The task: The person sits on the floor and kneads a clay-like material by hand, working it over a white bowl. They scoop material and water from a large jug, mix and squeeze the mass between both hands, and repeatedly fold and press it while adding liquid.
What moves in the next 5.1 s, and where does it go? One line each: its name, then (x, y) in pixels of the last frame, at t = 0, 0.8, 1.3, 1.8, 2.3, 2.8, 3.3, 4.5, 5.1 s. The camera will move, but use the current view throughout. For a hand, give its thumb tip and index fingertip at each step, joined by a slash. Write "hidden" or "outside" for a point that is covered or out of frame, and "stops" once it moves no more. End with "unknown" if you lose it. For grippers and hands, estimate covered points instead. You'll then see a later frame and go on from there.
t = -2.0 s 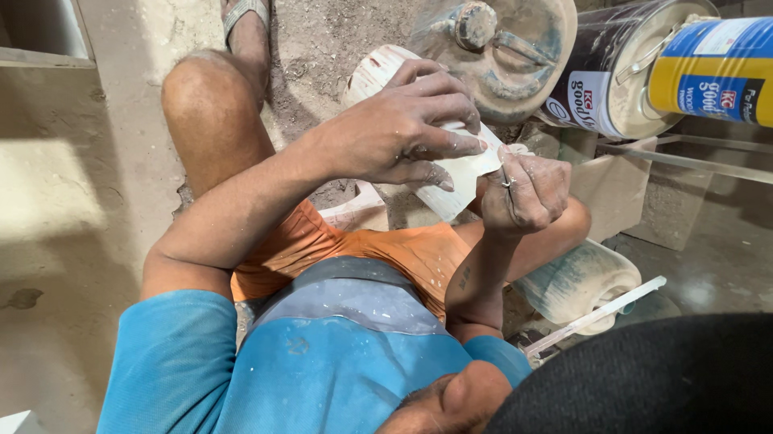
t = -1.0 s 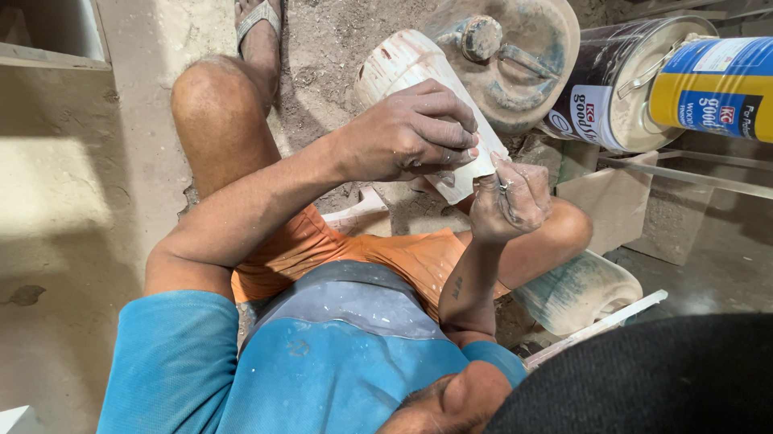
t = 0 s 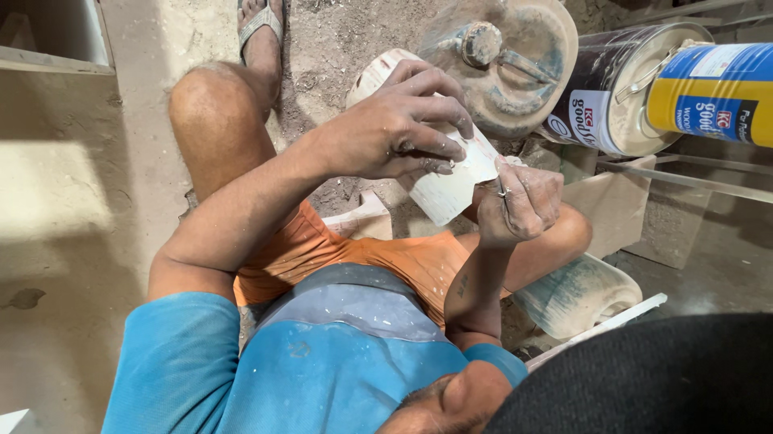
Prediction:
white cut plastic container: (428, 137) (421, 148) (418, 153) (407, 147) (376, 158) (383, 156) (373, 159) (368, 162) (365, 162)
left hand: (432, 174)/(458, 159) (404, 69)/(407, 68) (412, 72)/(390, 72) (401, 44)/(422, 39) (400, 62)/(405, 7) (378, 43)/(356, 30) (361, 101)/(362, 66) (379, 161)/(380, 128) (371, 157)/(369, 143)
right hand: (492, 168)/(501, 156) (485, 176)/(497, 164) (479, 169)/(488, 164) (456, 152)/(461, 155) (408, 148)/(415, 149) (415, 154)/(425, 147) (408, 154)/(408, 151) (396, 160)/(391, 149) (394, 162)/(385, 151)

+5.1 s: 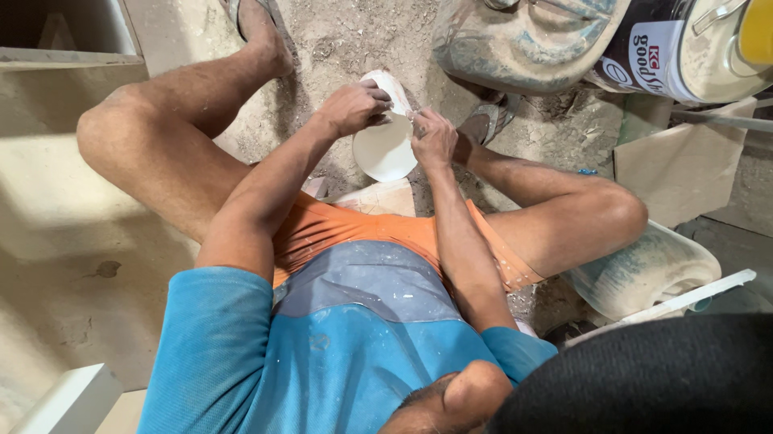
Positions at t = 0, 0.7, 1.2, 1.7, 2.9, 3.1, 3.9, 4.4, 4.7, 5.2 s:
left hand: (391, 123)/(389, 108) (386, 117)/(391, 103) (383, 109)/(384, 98) (380, 104)/(373, 95) (374, 91)/(365, 90) (360, 85)/(355, 91) (387, 93)/(365, 91) (360, 70)/(353, 81) (356, 35)/(342, 48) outside
right hand: (417, 127)/(406, 115) (408, 127)/(406, 116) (398, 113)/(391, 97) (400, 113)/(394, 99) (406, 121)/(396, 111) (408, 124)/(397, 109) (409, 125)/(399, 113) (410, 126)/(402, 113) (411, 119)/(407, 113) (418, 108)/(428, 100)

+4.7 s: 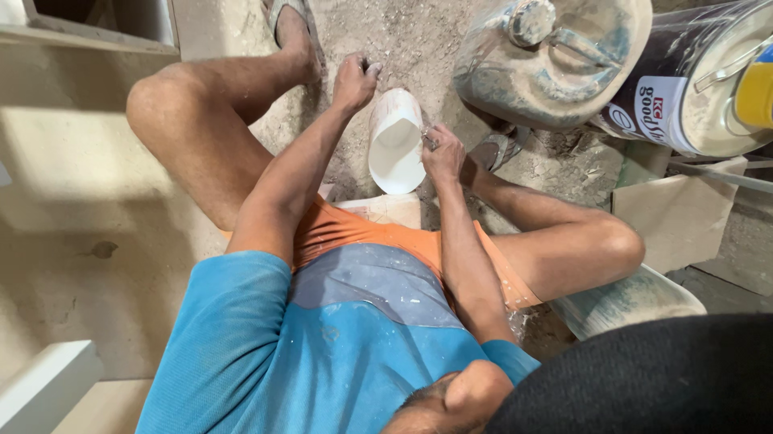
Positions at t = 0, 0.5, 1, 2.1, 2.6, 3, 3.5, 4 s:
crumpled beige rag: hidden hidden (466, 138) (494, 109) (494, 95) (490, 91) stops
left hand: (387, 55)/(372, 65) (406, 22)/(408, 23) outside/(419, 2) outside outside outside outside outside
right hand: (427, 139)/(423, 133) (434, 130)/(444, 123) (476, 113)/(485, 107) (539, 108)/(517, 84) (508, 117)/(523, 72) (482, 113)/(515, 70) (480, 106)/(507, 68) (478, 105)/(502, 68)

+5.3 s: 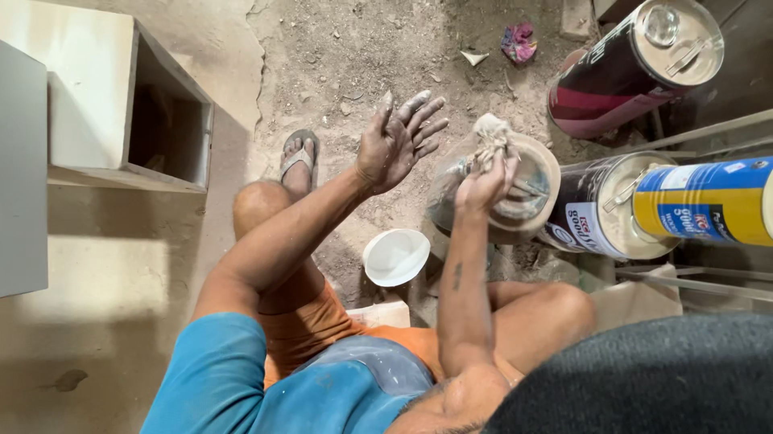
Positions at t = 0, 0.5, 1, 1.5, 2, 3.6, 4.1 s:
crumpled beige rag: (492, 145) (451, 115) (410, 98) (414, 125) (434, 123) (455, 101) (472, 201)
left hand: (389, 101)/(430, 98) (424, 121)/(441, 122) (400, 90)/(416, 110) (391, 88)/(401, 110) (351, 47)/(379, 73) (446, 120)/(455, 105) (396, 168)/(404, 167)
right hand: (496, 151)/(504, 139) (444, 149)/(456, 121) (410, 183)/(433, 139) (436, 166)/(447, 139) (520, 146)/(516, 147) (402, 188)/(395, 167) (497, 284)/(441, 220)

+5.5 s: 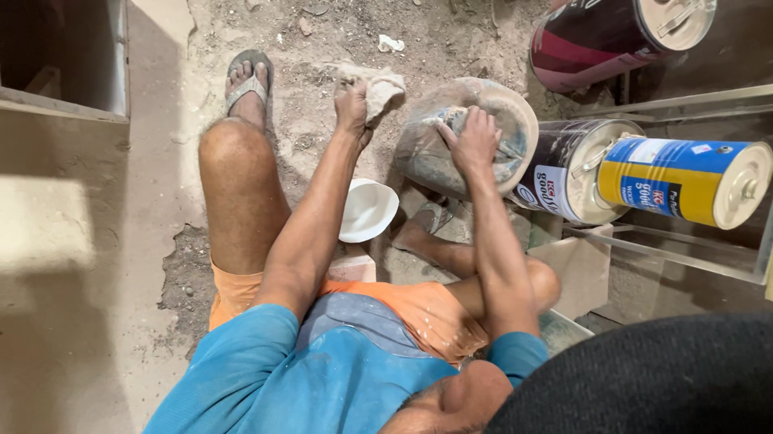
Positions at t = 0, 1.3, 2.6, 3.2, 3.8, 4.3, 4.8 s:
dusty plastic jerry can: (466, 137) (438, 106) (384, 75) (398, 76) (453, 131) (479, 147) (479, 147)
crusty round jerry can cap: (458, 121) (434, 93) (338, 60) (378, 60) (487, 119) (454, 123) (458, 129)
crumpled beige rag: (376, 92) (358, 62) (309, 45) (326, 46) (388, 85) (408, 117) (421, 148)
left hand: (375, 79)/(371, 70) (358, 48)/(364, 43) (294, 8)/(314, 5) (311, 14)/(332, 10) (376, 51)/(407, 46) (395, 81)/(436, 83) (436, 131)/(446, 130)
right hand: (435, 128)/(471, 109) (420, 105)/(441, 74) (337, 78)/(339, 30) (372, 77)/(383, 38) (459, 128)/(493, 106) (438, 124)/(474, 101) (435, 132)/(397, 111)

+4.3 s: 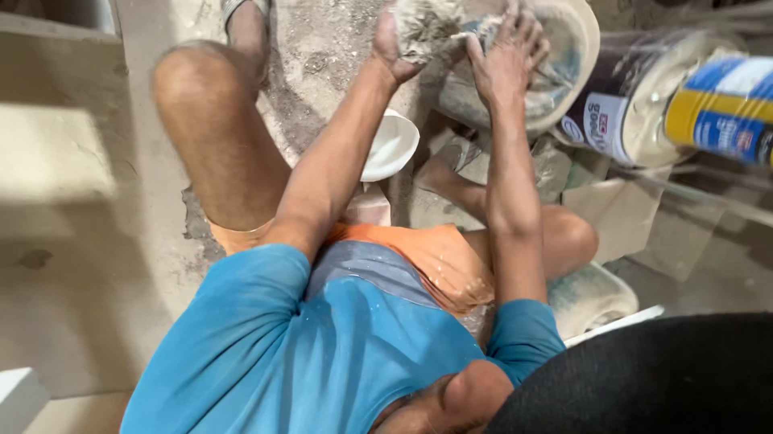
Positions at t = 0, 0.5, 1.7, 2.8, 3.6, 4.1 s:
crumpled beige rag: (425, 27) (439, 70) (436, 10) (382, 25) (391, 45) (396, 39)
left hand: outside (457, 47)/(472, 45) outside outside (367, 11)/(424, 13) (367, 12)/(412, 15)
right hand: (466, 35)/(518, 1) (458, 47)/(411, 19) outside (360, 4)/outside (394, 4)/outside (390, 8)/outside

